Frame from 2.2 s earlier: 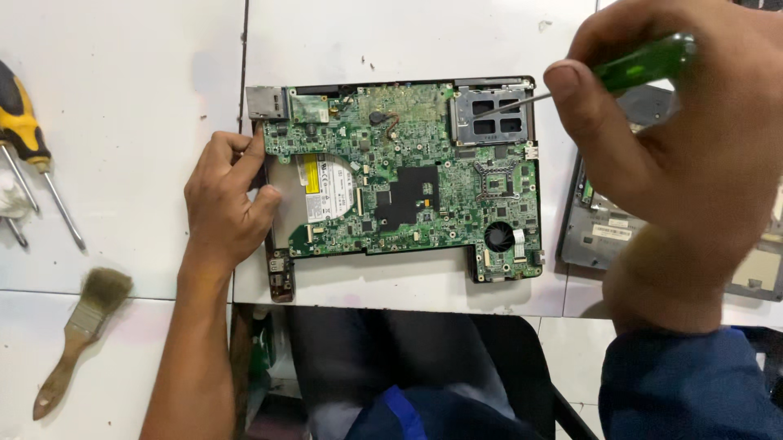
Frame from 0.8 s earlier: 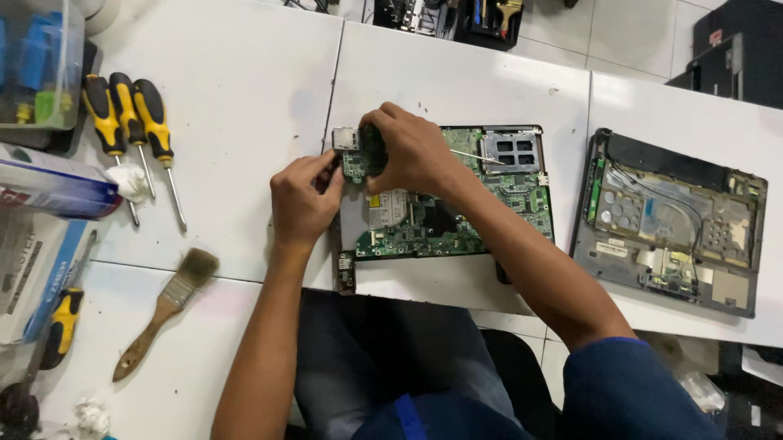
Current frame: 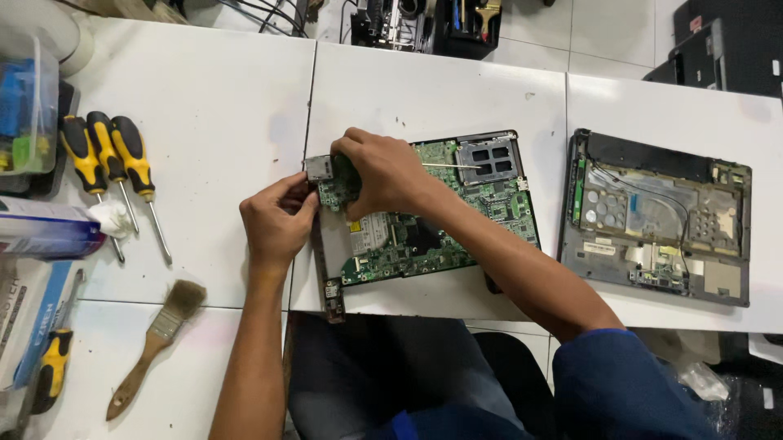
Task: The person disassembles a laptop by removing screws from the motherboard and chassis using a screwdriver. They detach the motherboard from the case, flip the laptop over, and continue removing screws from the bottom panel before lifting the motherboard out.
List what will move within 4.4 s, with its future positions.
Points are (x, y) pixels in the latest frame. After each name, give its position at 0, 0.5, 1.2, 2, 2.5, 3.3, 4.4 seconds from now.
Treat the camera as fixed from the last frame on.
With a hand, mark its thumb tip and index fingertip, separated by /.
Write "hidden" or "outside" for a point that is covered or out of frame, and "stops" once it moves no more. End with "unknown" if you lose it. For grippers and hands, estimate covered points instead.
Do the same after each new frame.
black laptop base with green motherboard: (423, 215) (425, 219) (426, 212) (424, 210) (426, 208) (431, 195) (424, 181)
green-handled screwdriver: (398, 166) (403, 168) (509, 128) (504, 131) (503, 130) (493, 115) (476, 129)
left hand: (315, 195)/(309, 173) (316, 194)/(307, 174) (319, 193)/(314, 175) (334, 172)/(317, 171) (335, 179)/(324, 176) (358, 170)/(327, 162) (365, 167)/(337, 144)
right hand: (351, 213)/(334, 155) (356, 209)/(338, 153) (448, 129)/(456, 130) (440, 124)/(453, 126) (440, 123)/(453, 124) (439, 116)/(440, 113) (420, 167)/(423, 130)

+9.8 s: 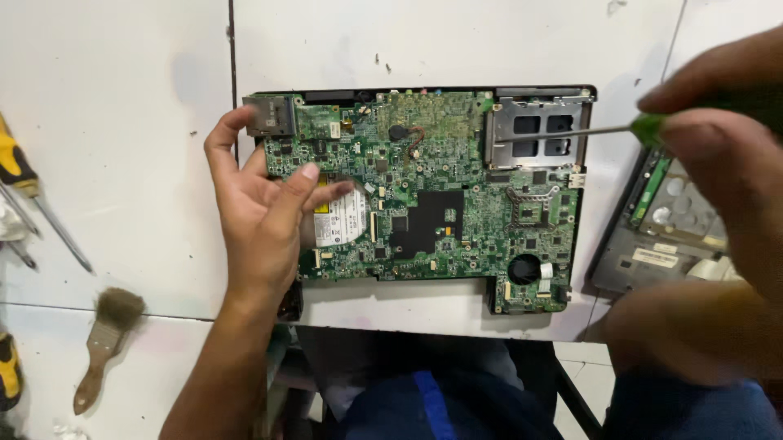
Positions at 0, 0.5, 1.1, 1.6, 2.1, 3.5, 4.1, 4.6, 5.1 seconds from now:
black laptop base with green motherboard: (418, 196) (432, 170) (427, 176) (437, 177) (449, 201) (437, 232) (433, 222) (442, 232) (427, 216)
green-handled screwdriver: (630, 128) outside (749, 259) (782, 301) outside (701, 326) (684, 300) (725, 312) (700, 295)
left hand: (311, 165)/(256, 115) (325, 131)/(277, 76) (306, 202)/(219, 174) (184, 262)/(188, 236) (255, 357)/(251, 321) (345, 386)/(333, 377) (321, 345)/(307, 347) (291, 381)/(258, 347) (291, 332)/(244, 297)
right hand: (675, 125)/(659, 98) outside (636, 257)/(707, 182) (647, 273)/(677, 279) (666, 276)/(710, 308) (598, 284)/(584, 288) (586, 272)/(581, 278) (608, 286)/(631, 272) (585, 286)/(574, 268)

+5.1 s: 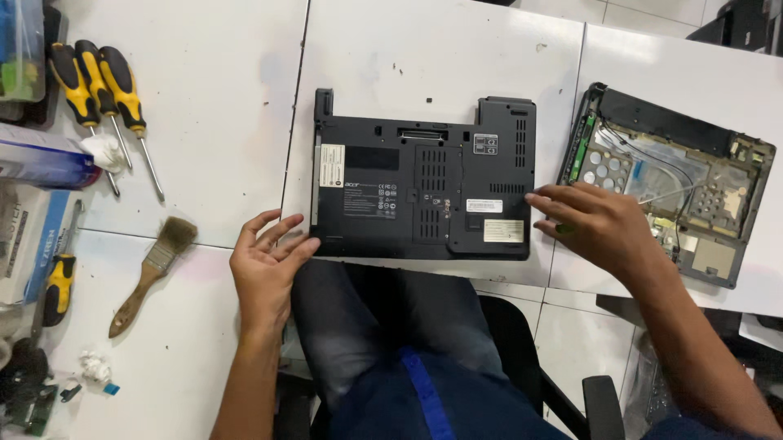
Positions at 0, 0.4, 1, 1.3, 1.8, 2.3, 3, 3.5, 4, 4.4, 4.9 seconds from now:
green-handled screwdriver: (612, 213) (581, 176) (463, 147) (452, 158) (444, 163) (440, 171) (440, 181) (439, 183) (416, 130) (416, 119) (417, 124)
left hand: (315, 242)/(280, 216) (326, 199)/(312, 182) (421, 187)/(434, 168) (421, 188)/(431, 171) (426, 191)/(423, 181) (434, 192)/(416, 179) (427, 190)/(426, 183) (434, 200)/(431, 183) (379, 148)/(380, 139) (380, 140)/(382, 137) (379, 141)/(382, 141)
right hand: (538, 225)/(527, 204) (643, 191)/(590, 173) (432, 146)/(452, 153) (413, 164)/(438, 161) (417, 150)/(447, 163) (470, 185)/(399, 163) (422, 210)/(422, 151) (434, 191)/(447, 176) (419, 183)/(444, 95) (409, 206)/(408, 188) (405, 206)/(402, 192)

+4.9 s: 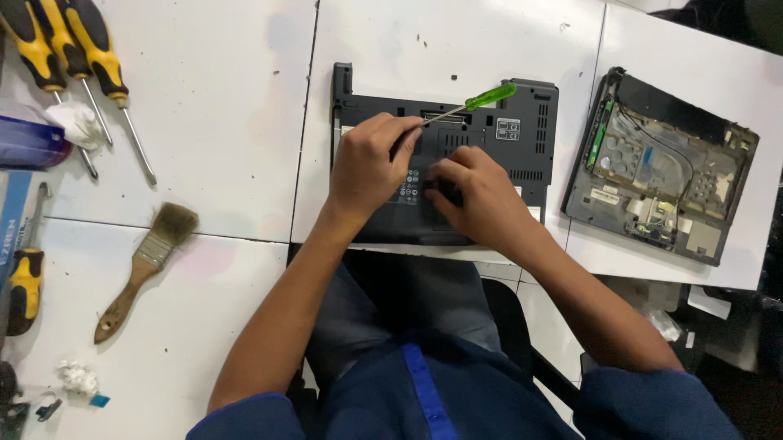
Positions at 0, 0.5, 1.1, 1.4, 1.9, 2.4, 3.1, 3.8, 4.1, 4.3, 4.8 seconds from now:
green-handled screwdriver: (461, 108) (461, 109) (485, 129) (481, 176) (526, 178) (515, 192) (506, 203) (518, 186) (523, 170) (530, 165) (523, 169)
small black plastic cover piece: (436, 183) (436, 183) (436, 183) (436, 183) (436, 183) (436, 183) (432, 186) (420, 174) (321, 112) (307, 126) (309, 114)
left hand: (418, 125)/(420, 125) (418, 128)/(420, 125) (434, 145)/(436, 143) (446, 169)/(448, 162) (438, 209)/(442, 154) (431, 201)/(438, 168) (440, 199)/(429, 177) (430, 182)/(427, 175) (319, 114)/(323, 110) (309, 131)/(311, 120) (424, 254)/(429, 195)
right hand: (435, 195)/(432, 180) (449, 185)/(432, 187) (503, 130)/(545, 107) (482, 189)/(473, 180) (549, 187)/(529, 166) (529, 196)/(519, 199) (517, 206)/(502, 201) (522, 194)/(512, 183) (527, 188)/(520, 175) (534, 185)/(528, 170) (512, 203)/(533, 210)

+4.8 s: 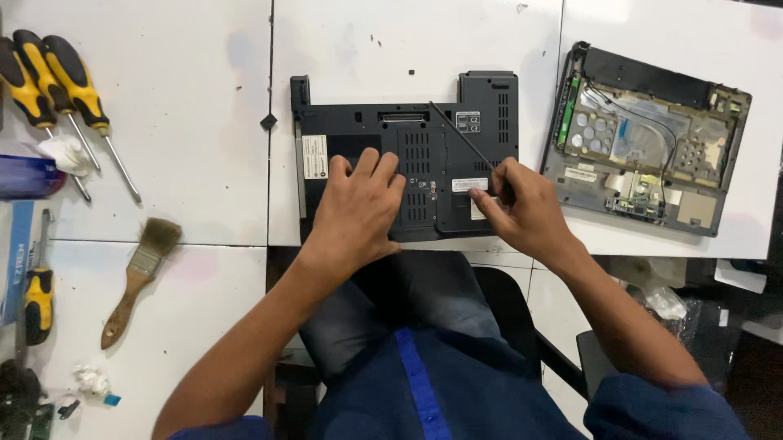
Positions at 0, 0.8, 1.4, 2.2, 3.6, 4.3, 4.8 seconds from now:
black laptop base with green motherboard: (406, 170) (446, 149) (470, 106) (448, 87) (406, 98) (396, 107) (398, 109)
green-handled screwdriver: (482, 156) (702, 154) (555, 192) (555, 259) (444, 289) (373, 266) (377, 265)
left hand: (394, 247)/(392, 190) (426, 208)/(414, 156) (504, 100)/(455, 132) (463, 66)/(445, 104) (368, 165)/(371, 146) (335, 160)/(324, 122) (340, 160)/(324, 123)
right hand: (476, 191)/(496, 196) (607, 171)/(616, 192) (382, 253)/(484, 197) (442, 227)/(498, 236) (415, 230)/(440, 259) (380, 231)/(386, 232) (378, 225)/(387, 233)

